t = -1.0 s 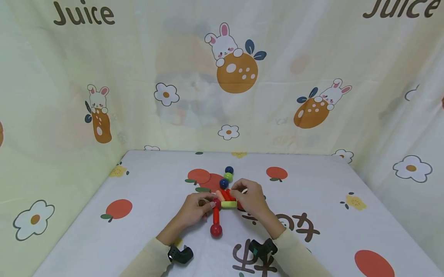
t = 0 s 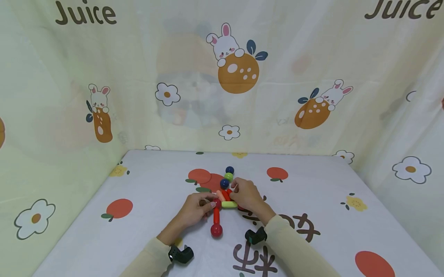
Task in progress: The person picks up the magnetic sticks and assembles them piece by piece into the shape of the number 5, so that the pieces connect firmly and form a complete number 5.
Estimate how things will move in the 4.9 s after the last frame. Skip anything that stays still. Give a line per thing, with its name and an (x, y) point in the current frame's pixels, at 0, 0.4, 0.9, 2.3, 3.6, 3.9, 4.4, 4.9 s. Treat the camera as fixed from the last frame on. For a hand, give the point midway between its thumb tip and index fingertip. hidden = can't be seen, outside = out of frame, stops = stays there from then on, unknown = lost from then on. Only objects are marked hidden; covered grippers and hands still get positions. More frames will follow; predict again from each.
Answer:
red magnetic stick: (230, 193) (235, 190) (236, 190) (238, 187) (232, 219) (231, 226) (230, 230) (230, 230)
right hand: (238, 190) (240, 190) (242, 191) (242, 185) (239, 218) (238, 225) (237, 229) (237, 229)

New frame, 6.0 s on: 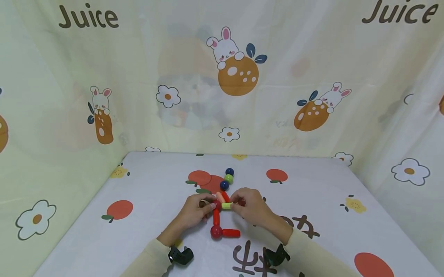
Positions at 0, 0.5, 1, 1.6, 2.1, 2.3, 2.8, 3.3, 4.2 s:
dark blue magnetic ball: (224, 185) (224, 185) (224, 186) (226, 187) (228, 187) (230, 189) (231, 187) (233, 187) (240, 195)
right hand: (236, 202) (234, 191) (229, 185) (230, 186) (233, 187) (235, 189) (236, 189) (237, 186) (243, 195)

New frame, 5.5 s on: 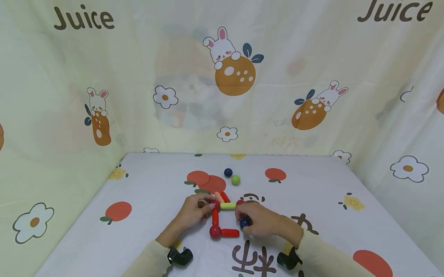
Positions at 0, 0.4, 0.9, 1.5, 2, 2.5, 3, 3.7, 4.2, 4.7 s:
right hand: (245, 223) (243, 230) (242, 233) (242, 230) (242, 224) (241, 210) (240, 192) (237, 179) (232, 189) (231, 194)

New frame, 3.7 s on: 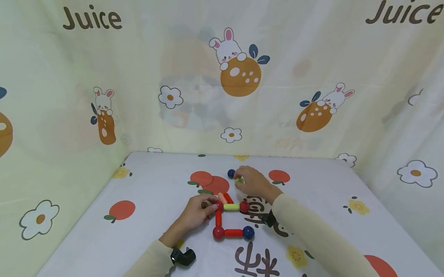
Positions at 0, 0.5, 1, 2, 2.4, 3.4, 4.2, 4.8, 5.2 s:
red magnetic stick: (228, 198) (228, 198) (228, 198) (228, 195) (230, 194) (234, 191) (247, 208) (252, 224) (249, 232)
right hand: (241, 180) (235, 190) (235, 195) (235, 197) (238, 195) (240, 192) (251, 205) (256, 219) (253, 224)

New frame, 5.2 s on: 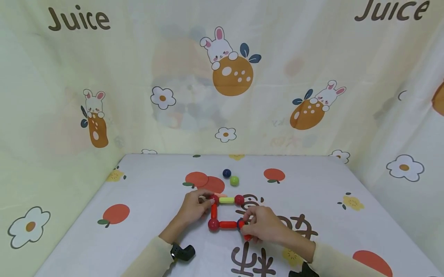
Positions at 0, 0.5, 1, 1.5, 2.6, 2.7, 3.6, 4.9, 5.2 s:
right hand: (248, 224) (249, 230) (249, 231) (249, 231) (243, 191) (242, 187) (231, 171) stops

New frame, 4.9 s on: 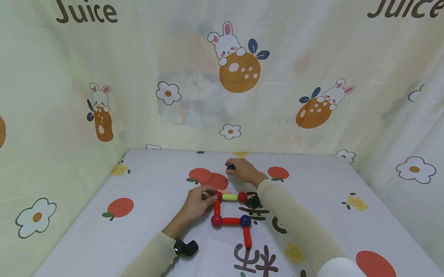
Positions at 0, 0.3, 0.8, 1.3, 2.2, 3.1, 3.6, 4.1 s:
dark blue magnetic ball: (230, 168) (234, 168) (240, 173) (243, 180) (244, 204) (243, 239) (246, 249) (251, 253)
right hand: (233, 168) (236, 168) (241, 173) (245, 181) (246, 205) (246, 237) (249, 248) (252, 251)

